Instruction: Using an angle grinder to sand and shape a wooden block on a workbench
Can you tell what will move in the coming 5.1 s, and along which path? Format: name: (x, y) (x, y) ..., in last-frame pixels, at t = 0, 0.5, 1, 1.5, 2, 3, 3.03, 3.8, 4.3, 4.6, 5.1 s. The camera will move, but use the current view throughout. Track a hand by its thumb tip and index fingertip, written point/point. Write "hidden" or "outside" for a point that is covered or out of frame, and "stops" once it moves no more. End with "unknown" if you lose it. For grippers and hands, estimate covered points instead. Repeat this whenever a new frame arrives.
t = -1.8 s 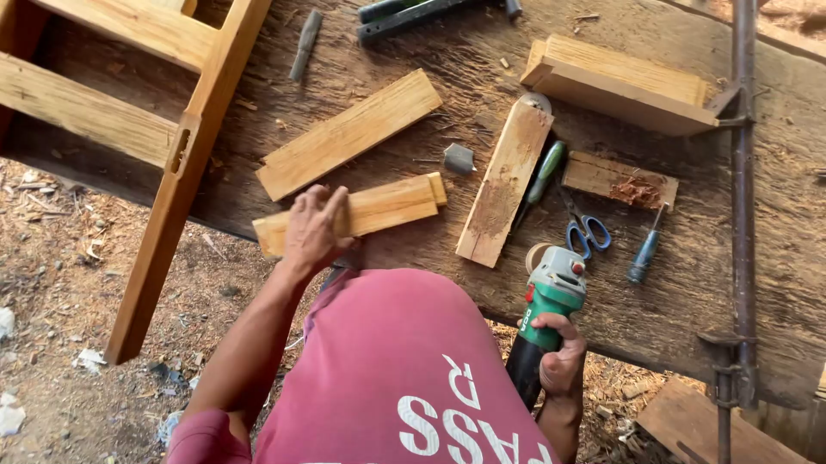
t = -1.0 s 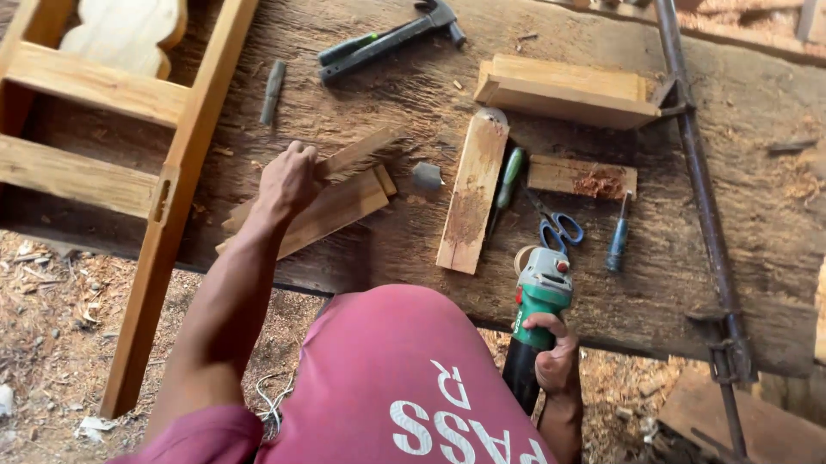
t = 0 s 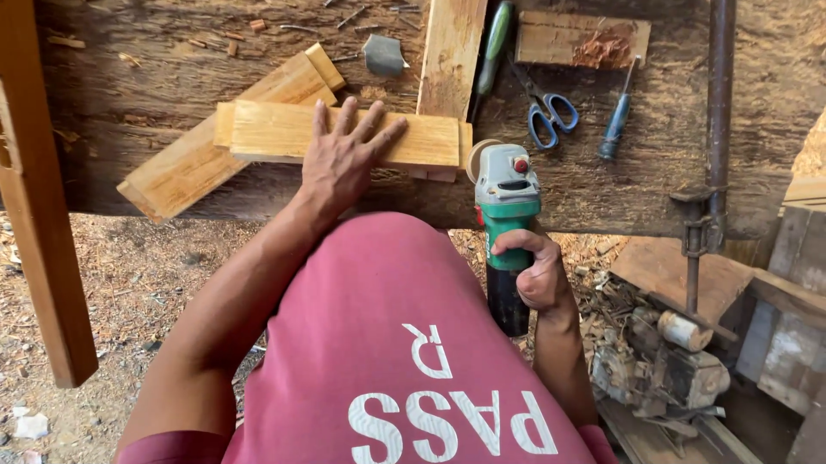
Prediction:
green angle grinder: (508, 232) (503, 232) (502, 233) (504, 232) (505, 229) (509, 227) (509, 227) (507, 231) (501, 230) (512, 228) (530, 221)
left hand: (360, 161)/(400, 122) (371, 137)/(405, 113) (365, 141)/(405, 113) (357, 153)/(398, 118) (357, 156)/(400, 119) (371, 139)/(399, 118) (372, 140)/(399, 118) (357, 155)/(401, 117) (360, 156)/(401, 118) (362, 147)/(399, 117) (365, 131)/(366, 130)
right hand: (506, 283)/(495, 259) (523, 278)/(494, 257) (521, 282)/(493, 259) (500, 280)/(491, 257) (497, 279)/(492, 254) (497, 279)/(492, 254) (498, 280)/(492, 254) (495, 277)/(489, 249) (494, 278)/(486, 249) (509, 282)/(496, 247) (530, 285)/(514, 247)

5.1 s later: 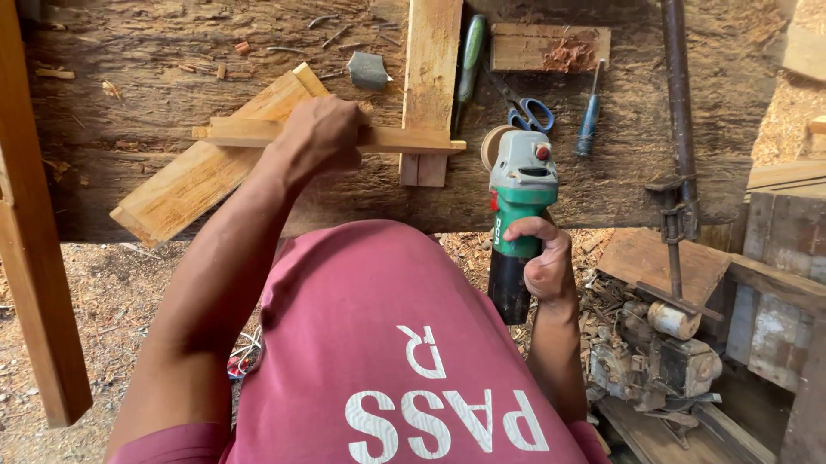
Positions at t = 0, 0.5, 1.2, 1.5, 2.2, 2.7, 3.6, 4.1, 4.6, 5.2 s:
green angle grinder: (519, 217) (495, 175) (490, 167) (490, 168) (486, 163) (498, 177) (501, 180) (500, 177) (495, 167) (483, 167)
wooden plank with tenon ends: (329, 137) (325, 117) stops
left hand: (354, 144)/(354, 144) (354, 117)/(367, 102) (362, 112)/(369, 99) (364, 113)/(369, 99) (366, 88)/(362, 107) (368, 122)/(371, 109) (374, 124)/(372, 111) (370, 123)/(372, 107) (371, 106)/(369, 100) (365, 91)/(364, 108)
right hand: (525, 277)/(506, 244) (498, 219)/(485, 204) (496, 208)/(482, 191) (504, 214)/(482, 191) (504, 212)/(482, 188) (513, 222)/(492, 203) (518, 233)/(495, 204) (515, 226)/(493, 200) (512, 218)/(489, 189) (499, 211)/(480, 187)

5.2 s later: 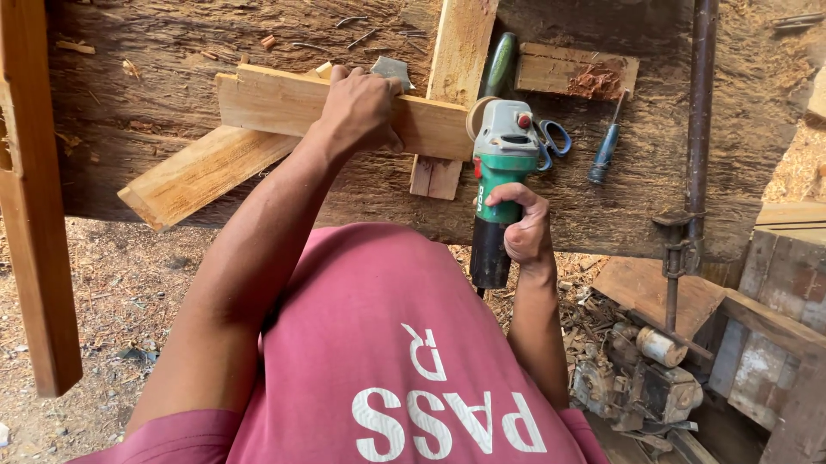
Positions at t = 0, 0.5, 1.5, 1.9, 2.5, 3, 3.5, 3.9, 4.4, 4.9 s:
green angle grinder: (499, 187) (527, 223) (525, 231) (522, 226) (516, 220) (516, 219) (508, 218) (514, 215) (509, 210) (502, 202)
wooden plank with tenon ends: (345, 112) (347, 129) (351, 147) (347, 158) (345, 159) (345, 160) (344, 158) (346, 157) (345, 154) (345, 149)
left hand: (388, 92)/(385, 109) (399, 145)/(394, 129) (377, 148)/(385, 122) (381, 178)/(390, 142) (382, 177)/(390, 144) (384, 183)/(390, 145) (383, 177)/(390, 145) (383, 179)/(390, 143) (380, 174)/(388, 141) (383, 135)/(386, 136)
right hand: (510, 235)/(493, 205) (528, 280)/(510, 246) (521, 288)/(506, 251) (521, 287)/(503, 247) (518, 275)/(499, 238) (511, 267)/(501, 238) (505, 268)/(494, 239) (521, 268)/(501, 233) (508, 260)/(496, 230) (502, 251)/(489, 221)

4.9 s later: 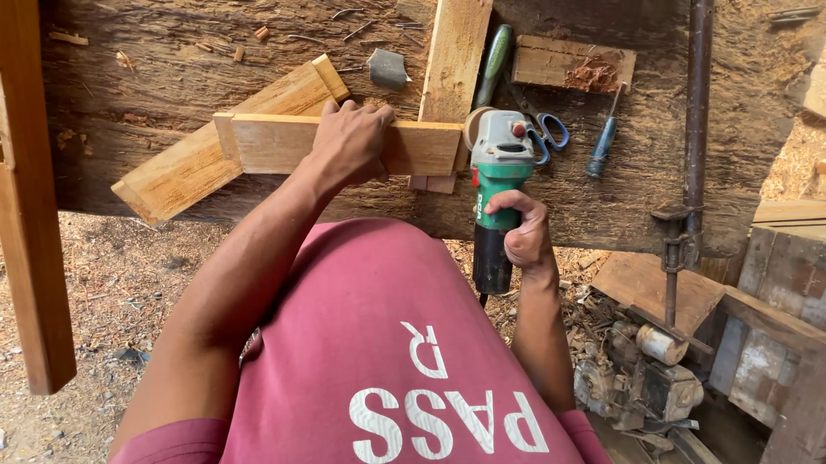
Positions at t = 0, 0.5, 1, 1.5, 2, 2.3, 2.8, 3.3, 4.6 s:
green angle grinder: (498, 195) (498, 194) (493, 196) (515, 195) (512, 199) (499, 200) (512, 201) (510, 224) (510, 239)
left hand: (379, 130)/(381, 131) (374, 153)/(379, 130) (374, 130)/(381, 130) (378, 161)/(388, 139) (379, 173)/(388, 135) (375, 169)/(385, 132) (377, 170)/(385, 133) (384, 163)/(393, 144) (371, 177)/(406, 135)
right hand: (499, 243)/(485, 215) (487, 236)/(484, 214) (490, 240)/(479, 213) (511, 252)/(494, 215) (509, 255)/(492, 219) (497, 248)/(484, 222) (511, 254)/(497, 224) (515, 281)/(494, 250) (512, 292)/(500, 266)

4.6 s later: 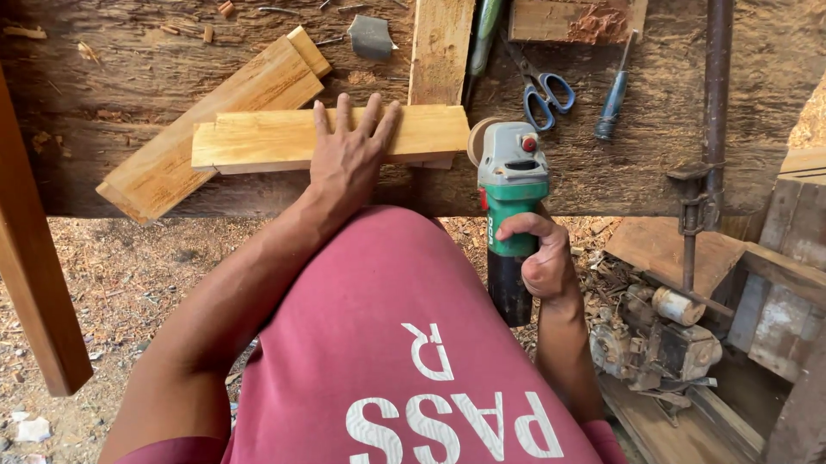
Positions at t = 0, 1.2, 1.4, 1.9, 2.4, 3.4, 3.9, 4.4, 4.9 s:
left hand: (361, 158)/(395, 110) (361, 150)/(397, 104) (363, 154)/(397, 104) (366, 151)/(397, 104) (364, 148)/(397, 100) (365, 149)/(398, 102) (364, 154)/(398, 104) (361, 140)/(397, 97) (378, 134)/(394, 108)
right hand: (517, 272)/(503, 245) (518, 262)/(496, 241) (523, 264)/(495, 239) (522, 260)/(496, 239) (529, 263)/(500, 239) (520, 251)/(509, 234) (514, 252)/(501, 236) (518, 250)/(505, 239) (515, 270)/(497, 232)

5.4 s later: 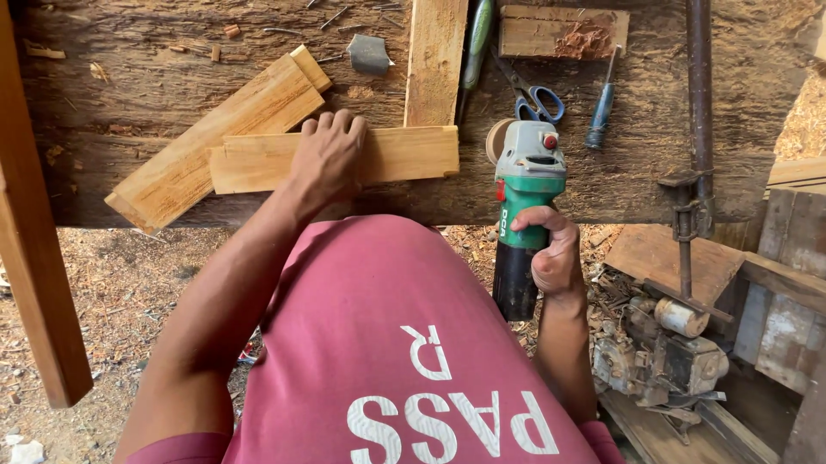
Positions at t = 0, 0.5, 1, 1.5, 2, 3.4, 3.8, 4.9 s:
green angle grinder: (524, 210) (520, 209) (519, 222) (526, 217) (517, 215) (498, 196) (494, 201) (506, 203)
wooden plank with tenon ends: (334, 159) (333, 135) (334, 124) (309, 104) (332, 134) (325, 145) (326, 143) (328, 151)
left hand: (352, 187)/(358, 132) (337, 148)/(365, 106) (346, 126)/(347, 93) (322, 110)/(328, 123) (356, 133)/(366, 81) (365, 162)/(371, 131) (358, 164)/(371, 128) (378, 159)/(369, 142)
right hand: (528, 270)/(510, 233) (532, 274)/(508, 229) (526, 257)/(518, 227) (538, 275)/(521, 228) (524, 267)/(504, 230) (498, 249)/(487, 221) (488, 248)/(484, 226) (514, 248)/(493, 215)

